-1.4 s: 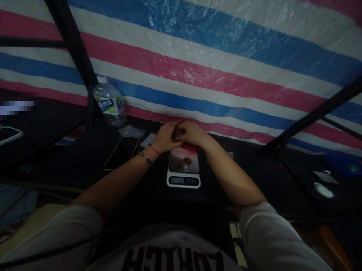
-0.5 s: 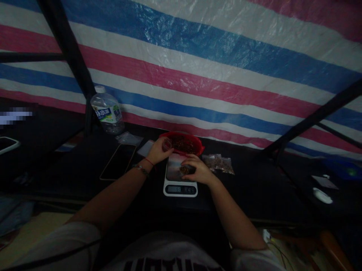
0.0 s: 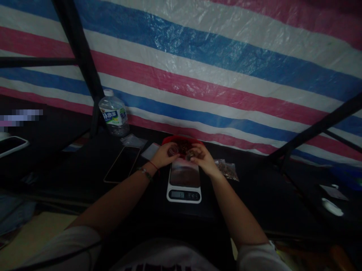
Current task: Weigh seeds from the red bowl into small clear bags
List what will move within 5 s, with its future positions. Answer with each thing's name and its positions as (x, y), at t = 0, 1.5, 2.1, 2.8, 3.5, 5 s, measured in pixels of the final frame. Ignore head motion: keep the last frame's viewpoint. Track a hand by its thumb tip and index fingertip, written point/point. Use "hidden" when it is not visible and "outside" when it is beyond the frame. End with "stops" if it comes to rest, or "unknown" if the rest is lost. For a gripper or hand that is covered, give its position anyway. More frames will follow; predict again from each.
small clear plastic cup: (190, 154) (183, 168) stops
small clear zip bag: (173, 151) (167, 156) (174, 149) (177, 148) (178, 150) (220, 154)
left hand: (179, 155)/(178, 146) (170, 146)/(177, 143) (174, 147)/(175, 144) (171, 142)/(169, 141) (173, 145)/(173, 145) (164, 138)/(166, 142)
right hand: (190, 159)/(191, 146) (184, 173)/(179, 159) (178, 142)/(177, 142) (181, 142)/(181, 144) (178, 145)/(178, 146) (226, 144)/(225, 145)

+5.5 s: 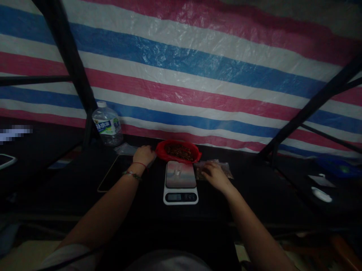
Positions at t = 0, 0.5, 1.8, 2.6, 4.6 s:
small clear zip bag: (204, 170) (205, 167) (214, 165) stops
small clear zip bag: hidden hidden (173, 146) (171, 157) (158, 173)
left hand: (154, 152)/(152, 153) (157, 155)/(153, 154) (171, 155)/(172, 148) (171, 156)/(168, 161) (177, 174)/(179, 160)
right hand: (203, 172)/(201, 166) (206, 167)/(203, 160) (176, 147)/(176, 151) (168, 157)/(171, 160) (181, 155)/(180, 153)

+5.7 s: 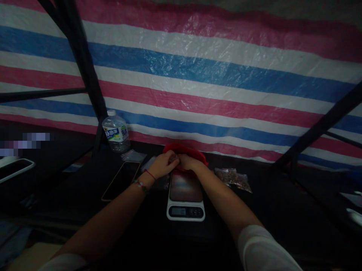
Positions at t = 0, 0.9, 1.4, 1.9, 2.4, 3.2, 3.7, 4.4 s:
left hand: (177, 161)/(175, 159) (179, 161)/(180, 153) (181, 161)/(182, 153) (182, 163)/(180, 156) stops
right hand: (176, 166)/(172, 164) (183, 163)/(179, 164) (185, 159)/(180, 157) (181, 156)/(176, 154) (179, 157)/(176, 157) (181, 165)/(177, 164) (185, 159)/(180, 158) (181, 157)/(174, 155)

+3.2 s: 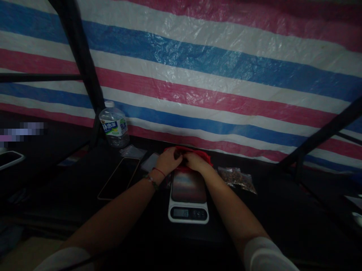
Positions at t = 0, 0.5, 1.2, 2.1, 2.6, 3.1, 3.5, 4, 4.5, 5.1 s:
right hand: (183, 163)/(178, 161) (187, 156)/(181, 155) (184, 154)/(176, 152) (185, 155)/(178, 154) (188, 163)/(184, 162) (188, 151)/(184, 151) (183, 152)/(179, 152) (187, 172)/(184, 171) (187, 152)/(185, 152) (187, 159)/(183, 159)

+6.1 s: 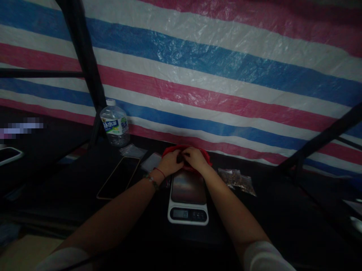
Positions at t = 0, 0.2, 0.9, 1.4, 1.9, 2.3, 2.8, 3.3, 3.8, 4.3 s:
right hand: (185, 155)/(181, 155) (186, 155)/(181, 155) (185, 155)/(180, 154) (188, 154)/(182, 153) (186, 161)/(182, 162) (186, 154)/(181, 152) (188, 160)/(184, 160) (186, 155)/(181, 154) (185, 156)/(182, 155) (194, 152)/(186, 149)

